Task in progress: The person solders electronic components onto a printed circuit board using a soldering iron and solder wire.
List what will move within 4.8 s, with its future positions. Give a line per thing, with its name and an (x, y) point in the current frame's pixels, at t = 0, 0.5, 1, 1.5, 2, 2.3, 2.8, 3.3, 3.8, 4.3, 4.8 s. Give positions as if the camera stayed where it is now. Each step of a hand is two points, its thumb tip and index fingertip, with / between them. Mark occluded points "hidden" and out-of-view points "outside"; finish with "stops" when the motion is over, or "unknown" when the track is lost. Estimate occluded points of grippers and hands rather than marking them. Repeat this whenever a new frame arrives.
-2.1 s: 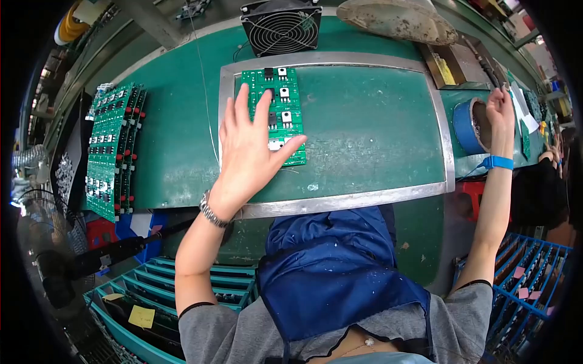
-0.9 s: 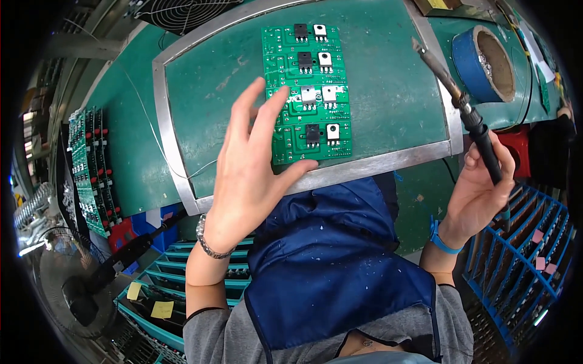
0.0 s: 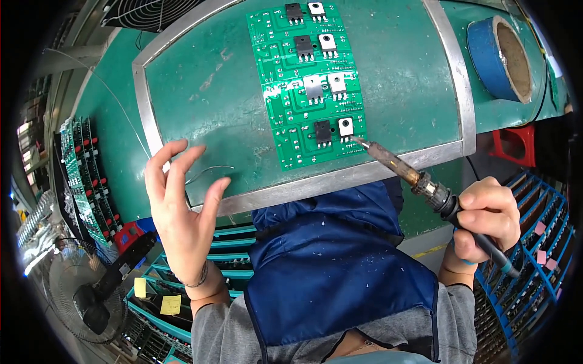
large soldering iron with teal end: (437, 196) (421, 198) (406, 200) (395, 199) (386, 203) (387, 204) (386, 203) (400, 208) hidden hidden outside
length of solder wire: (143, 147) (138, 144) (175, 126) (181, 124) (179, 124) (185, 127) (168, 118) (173, 114) (150, 77) (132, 64) (126, 71)
left hand: (212, 172)/(200, 162) (192, 178)/(187, 175) (283, 173)/(283, 166) (287, 173)/(294, 171) (284, 175)/(294, 171) (293, 172)/(304, 158) (279, 175)/(283, 152) (281, 174)/(278, 157) (284, 168)/(285, 154) (289, 171)/(291, 158) (281, 171)/(282, 160)
right hand: (444, 243)/(460, 219) (432, 233)/(446, 222) (417, 236)/(424, 225) (411, 236)/(414, 227) (396, 239)/(404, 231) (394, 245)/(403, 231) (393, 246)/(405, 231) (409, 245)/(418, 234) unknown

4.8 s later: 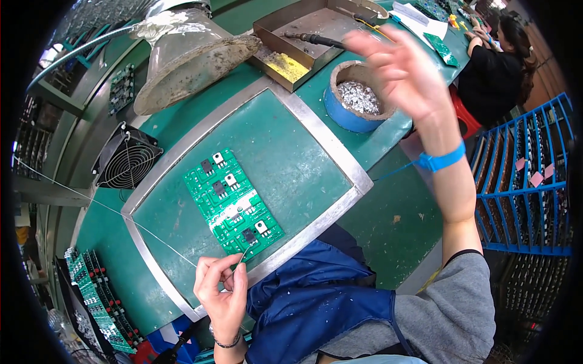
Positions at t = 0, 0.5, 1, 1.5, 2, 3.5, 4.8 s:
black soldering iron with yellow tape: (375, 29) (396, 23) (311, 58) (314, 78) (313, 68) (329, 248) hidden
length of solder wire: (128, 218) (124, 211) (128, 203) (125, 214) (127, 217) (174, 232) (178, 238)
left hand: (241, 266)/(237, 259) (240, 264)/(237, 256) (242, 256)/(238, 248) (240, 263)/(234, 255) (247, 262)/(241, 254) (258, 255)/(253, 247) (258, 258)/(255, 248)
right hand: (388, 29)/(353, 36) (401, 19)/(399, 21) (326, 51)/(315, 51) (322, 88)/(311, 78) (319, 79)/(309, 68) (359, 260)/(344, 261) unknown

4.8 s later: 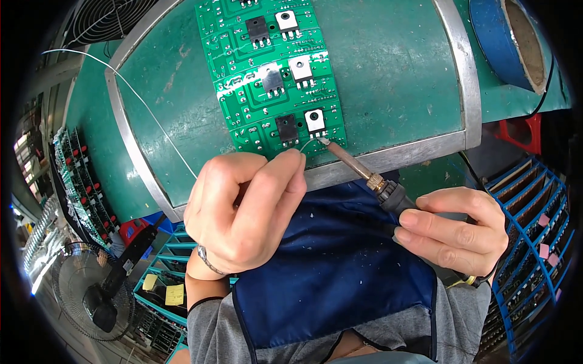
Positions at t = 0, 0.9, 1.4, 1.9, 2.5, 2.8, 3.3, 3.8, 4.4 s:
black soldering iron with yellow tape: hidden hidden (390, 195) (407, 199) (404, 174) (377, 163) (368, 160) stops
length of solder wire: (153, 115) (158, 116) (159, 114) (143, 109) (130, 76) (130, 78) (135, 75) (140, 74) (141, 62)
left hand: (285, 166)/(288, 155) (290, 165)/(294, 151) (292, 163)/(298, 147) (250, 164)/(243, 147) (236, 124)/(231, 107) (242, 126)/(239, 106) (248, 122)/(244, 104) (252, 124)/(251, 103) (253, 101)/(251, 69)

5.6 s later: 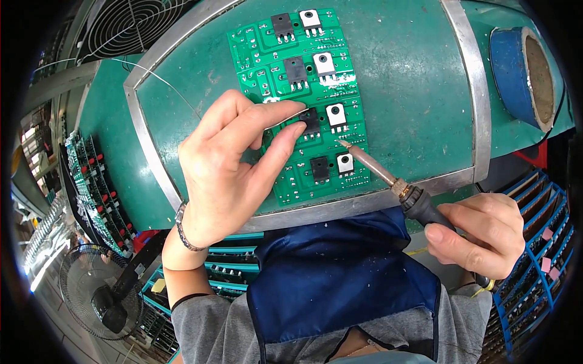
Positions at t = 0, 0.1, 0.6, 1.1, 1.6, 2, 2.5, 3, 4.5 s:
length of solder wire: (173, 88) (174, 85) (177, 86) (176, 99) (180, 98) (179, 95) (183, 96) (186, 96) (183, 91)
left hand: (291, 131)/(295, 105) (291, 130)/(295, 105) (295, 143)/(306, 125) (299, 156)/(314, 137) (302, 156)/(317, 134) (298, 157)/(314, 138) (304, 154)/(319, 133) (307, 156)/(322, 136) (306, 141)/(322, 108)
right hand: (429, 237)/(429, 233) (432, 235)/(431, 231) (432, 230)/(431, 225) (433, 227)/(430, 221) stops

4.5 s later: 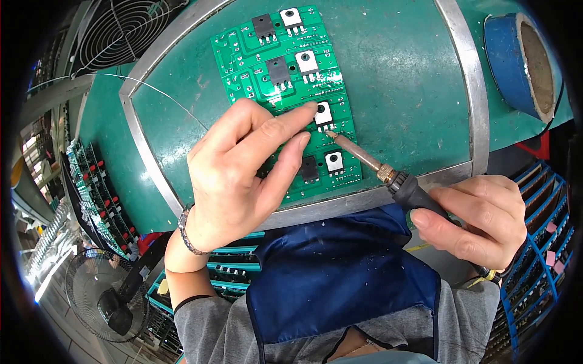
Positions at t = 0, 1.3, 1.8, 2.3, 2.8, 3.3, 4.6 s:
green circuit board with black and white transistors: (287, 104) (294, 109) (332, 129) (333, 143) (329, 145) stops
black soldering iron with yellow tape: (403, 186) (365, 100) (426, 146) (425, 144) (463, 190) (412, 195) (404, 195)
length of solder wire: (171, 99) (138, 168) (155, 188) (163, 196) (154, 133) (162, 114) (169, 116)
left hand: (293, 140)/(306, 107) (288, 205)/(287, 198) (307, 243)/(305, 239) (302, 257)/(301, 252) (284, 176)/(291, 158) (290, 147)/(289, 136) (295, 147)/(294, 140)
right hand: (422, 223)/(421, 216) (351, 161)/(365, 120) (383, 201)/(416, 183) (388, 199)/(420, 176) (466, 243)/(487, 204) (426, 234)/(428, 224) (421, 226)/(418, 223)

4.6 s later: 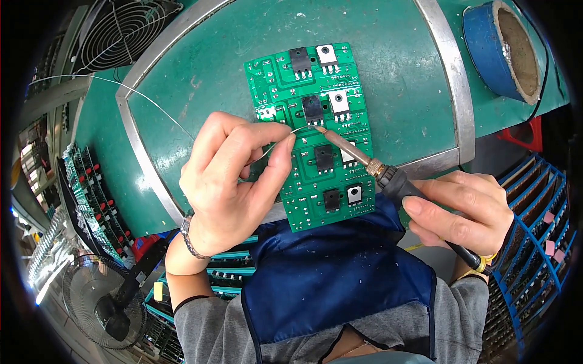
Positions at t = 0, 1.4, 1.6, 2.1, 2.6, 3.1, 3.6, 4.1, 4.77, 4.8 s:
black soldering iron with yellow tape: (392, 181) (418, 176) (413, 174) (414, 174) (417, 174) (416, 173) (417, 174) (417, 138) (391, 126) (391, 126)
length of solder wire: (164, 111) (178, 93) (178, 96) (180, 97) (181, 97) (171, 96) (159, 98) (148, 82) (153, 82) (153, 83)
left hand: (283, 139)/(282, 131) (307, 139)/(314, 125) (305, 140)/(312, 126) (310, 141)/(320, 125) (310, 141)/(323, 123) (296, 133)/(305, 113) (279, 125)/(285, 103) (267, 90)/(268, 76) (271, 101)/(274, 83) (271, 101)/(274, 83)
right hand: (412, 212)/(407, 205) (432, 214)/(434, 200) (430, 208)/(432, 197) (431, 207)/(434, 195) (433, 209)/(434, 197) (431, 208)/(433, 193) (432, 214)/(437, 192) (434, 191)/(442, 154) (415, 170)/(412, 141) (415, 169)/(412, 141)

